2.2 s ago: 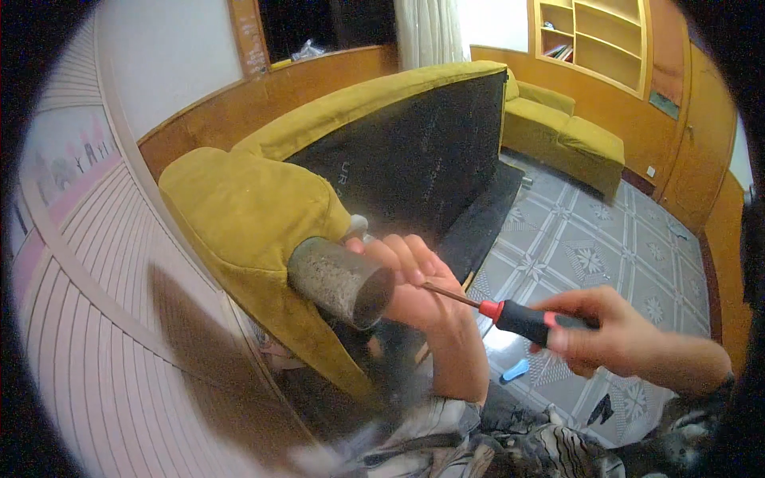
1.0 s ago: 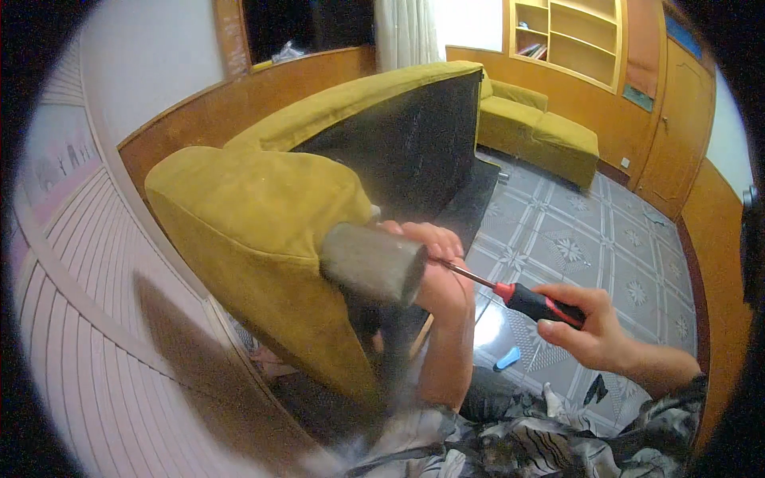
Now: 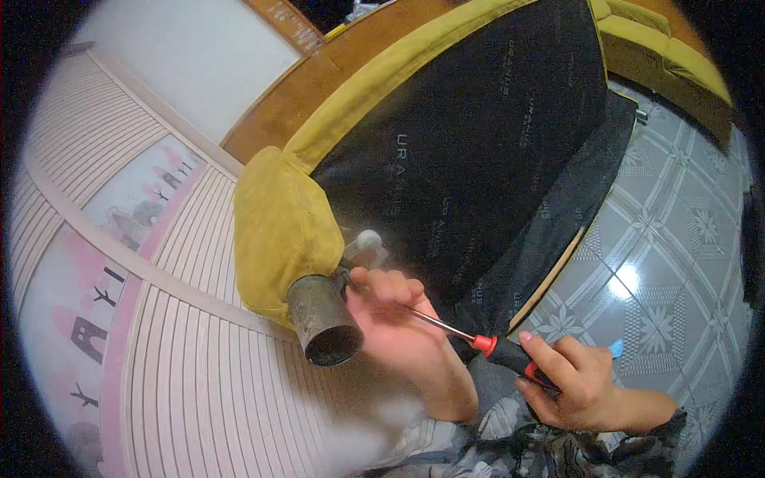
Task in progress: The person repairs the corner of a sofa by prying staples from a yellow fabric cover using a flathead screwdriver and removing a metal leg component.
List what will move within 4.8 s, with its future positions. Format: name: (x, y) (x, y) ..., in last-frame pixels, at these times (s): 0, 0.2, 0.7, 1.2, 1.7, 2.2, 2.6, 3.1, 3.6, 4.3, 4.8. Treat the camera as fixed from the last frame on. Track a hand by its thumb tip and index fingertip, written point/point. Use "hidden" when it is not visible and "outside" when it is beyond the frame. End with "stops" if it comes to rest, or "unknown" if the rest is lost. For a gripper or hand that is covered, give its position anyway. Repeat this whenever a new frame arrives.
red and black screwdriver: (485, 344) (486, 344) (489, 347) (477, 367) (471, 356) (471, 353) (467, 359) (449, 351) (446, 339) (444, 370) (441, 369)
left hand: (350, 292)/(359, 273) (353, 289)/(361, 280) (359, 283)/(364, 278) (354, 284)/(361, 278) (345, 277)/(357, 271) (347, 270)/(353, 268) (360, 277)/(368, 279) (356, 291)/(365, 289) (350, 293)/(359, 287) (364, 299)/(374, 301) (357, 292)/(373, 293)
right hand: (524, 382)/(526, 336) (527, 380)/(527, 335) (532, 381)/(531, 341) (535, 405)/(531, 369) (527, 412)/(540, 361) (520, 407)/(530, 365) (513, 413)/(524, 357) (507, 416)/(503, 397) (506, 386)/(493, 391) (495, 407)/(480, 416) (475, 431)/(483, 386)

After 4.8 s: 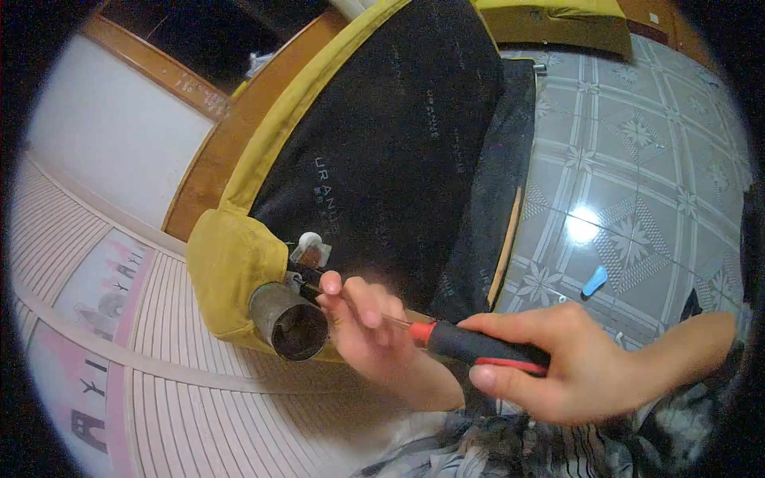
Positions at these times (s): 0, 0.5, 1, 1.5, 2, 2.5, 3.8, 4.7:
red and black screwdriver: (422, 332) (418, 343) (445, 358) (452, 374) (458, 362) (449, 368) (436, 384) (435, 397)
left hand: (318, 296)/(331, 289) (312, 318)/(328, 312) (355, 338)/(371, 331) (369, 343)/(385, 350) (372, 342)/(392, 335) (377, 350)/(387, 348) (365, 369)/(363, 369) (371, 377)/(367, 373)
right hand: (484, 374)/(471, 331) (483, 373)/(460, 328) (498, 389)/(481, 342) (495, 405)/(487, 357) (499, 388)/(488, 342) (510, 397)/(496, 343) (469, 418)/(477, 378) (475, 432)/(483, 376)

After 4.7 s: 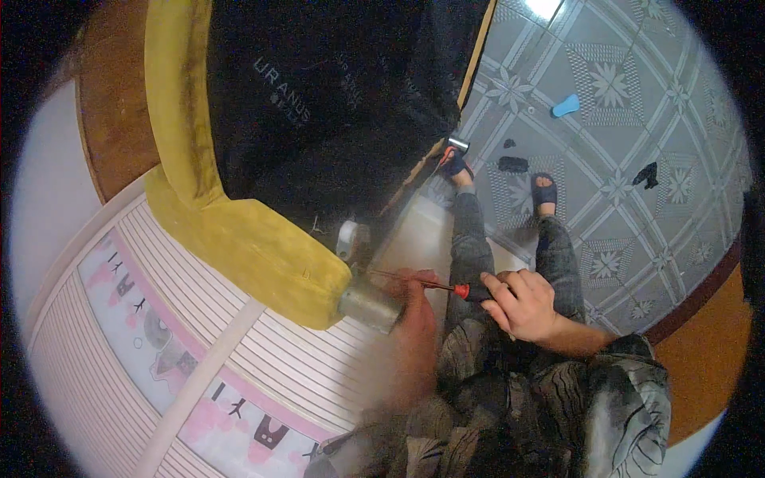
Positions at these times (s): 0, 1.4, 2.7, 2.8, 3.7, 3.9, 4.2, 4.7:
red and black screwdriver: (461, 290) (467, 291) (419, 186) (417, 187) (417, 204) (415, 202) (405, 203) (422, 217)
left hand: (416, 282)/(408, 273) (340, 308)/(355, 266) (351, 314)/(364, 258) (350, 315)/(363, 259) (353, 319)/(358, 262) (355, 318)/(358, 267) (355, 318)/(357, 265) (357, 318)/(361, 261)
right hand: (485, 308)/(489, 275) (498, 313)/(494, 280) (466, 176)/(439, 175) (465, 173)/(438, 173) (460, 184)/(464, 173) (459, 186)/(468, 174) (438, 192)/(426, 193) (452, 216)/(451, 206)

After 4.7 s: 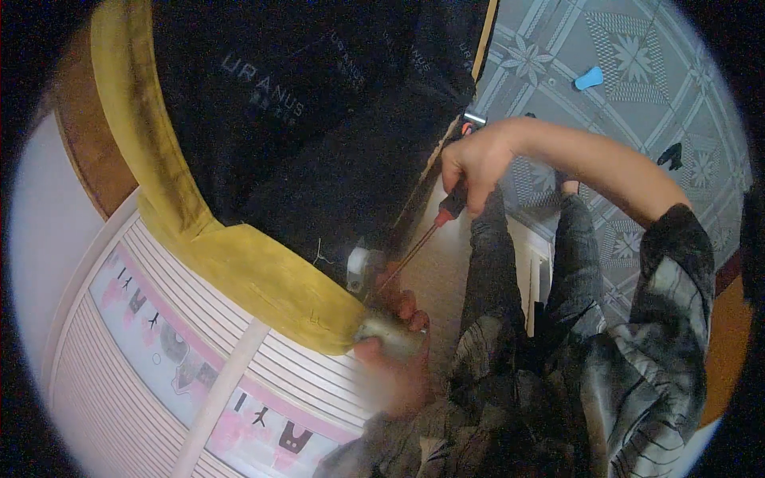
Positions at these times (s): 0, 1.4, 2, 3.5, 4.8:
red and black screwdriver: (442, 219) (509, 298) (487, 288) (483, 307) (491, 316)
left hand: (374, 344)/(376, 276) (364, 323)/(368, 274) (364, 325)/(372, 274) (371, 334)/(378, 282) (409, 291)/(441, 314)
right hand: (476, 218)/(474, 204) (541, 318)/(555, 286) (509, 305)/(525, 283) (510, 309)/(511, 323) (512, 332)/(521, 304)

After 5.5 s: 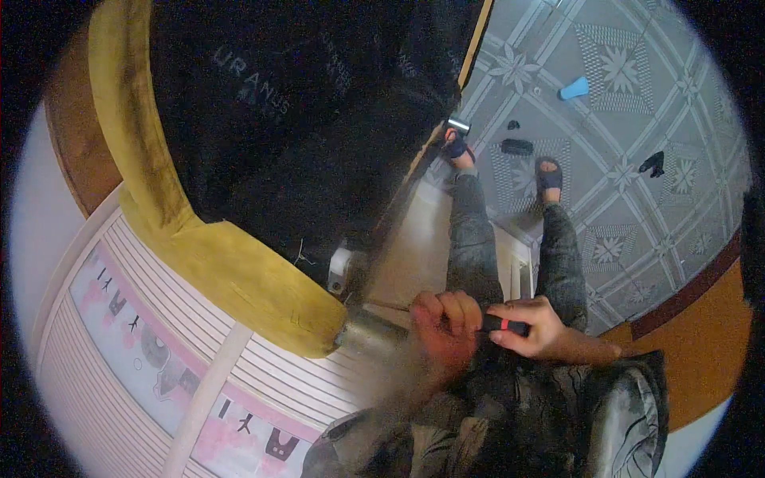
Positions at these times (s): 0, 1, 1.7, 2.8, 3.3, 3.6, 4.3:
red and black screwdriver: (476, 320) (467, 332) (470, 328) (474, 317) (464, 319) (457, 330) (465, 315)
left hand: (407, 306)/(438, 324) (405, 312)/(433, 331) (415, 309)/(442, 322) (421, 304)/(437, 306) (415, 316)/(435, 312) (410, 322)/(429, 316) (417, 316)/(441, 313)
right hand: (493, 335)/(493, 311) (488, 324)/(489, 335) (491, 314)/(488, 347) (496, 337)/(501, 306) (486, 332)/(484, 333) (476, 320)/(471, 339) (496, 338)/(495, 314)

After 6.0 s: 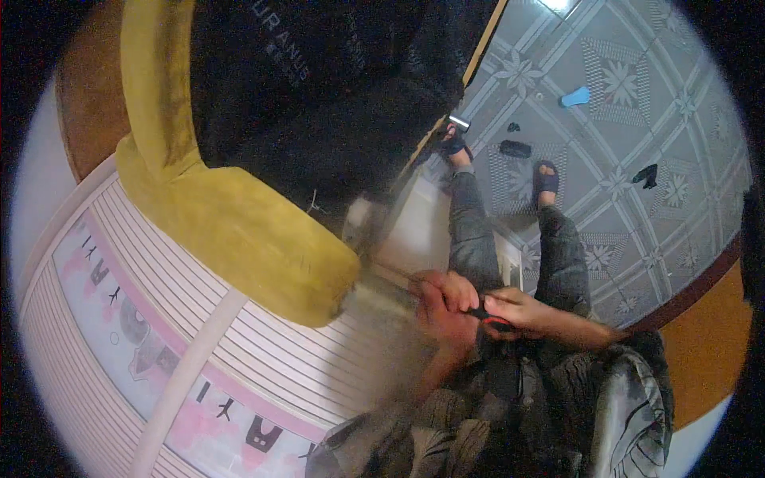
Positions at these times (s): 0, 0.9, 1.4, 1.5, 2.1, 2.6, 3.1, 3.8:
red and black screwdriver: (460, 302) (460, 297) (472, 297) (474, 286) (475, 305) (469, 300) (471, 307) (471, 286)
left hand: (426, 286)/(449, 292) (415, 282)/(441, 292) (430, 281)/(456, 285) (428, 273)/(452, 279) (432, 287)/(462, 301) (426, 291)/(457, 293) (427, 293)/(452, 307) (411, 268)/(439, 279)
right hand: (483, 317)/(478, 323) (481, 285)/(483, 311) (496, 320)/(509, 292) (493, 305)/(507, 286) (502, 306)/(499, 309) (492, 318)/(501, 306) (493, 297)/(495, 326) (500, 313)/(511, 281)

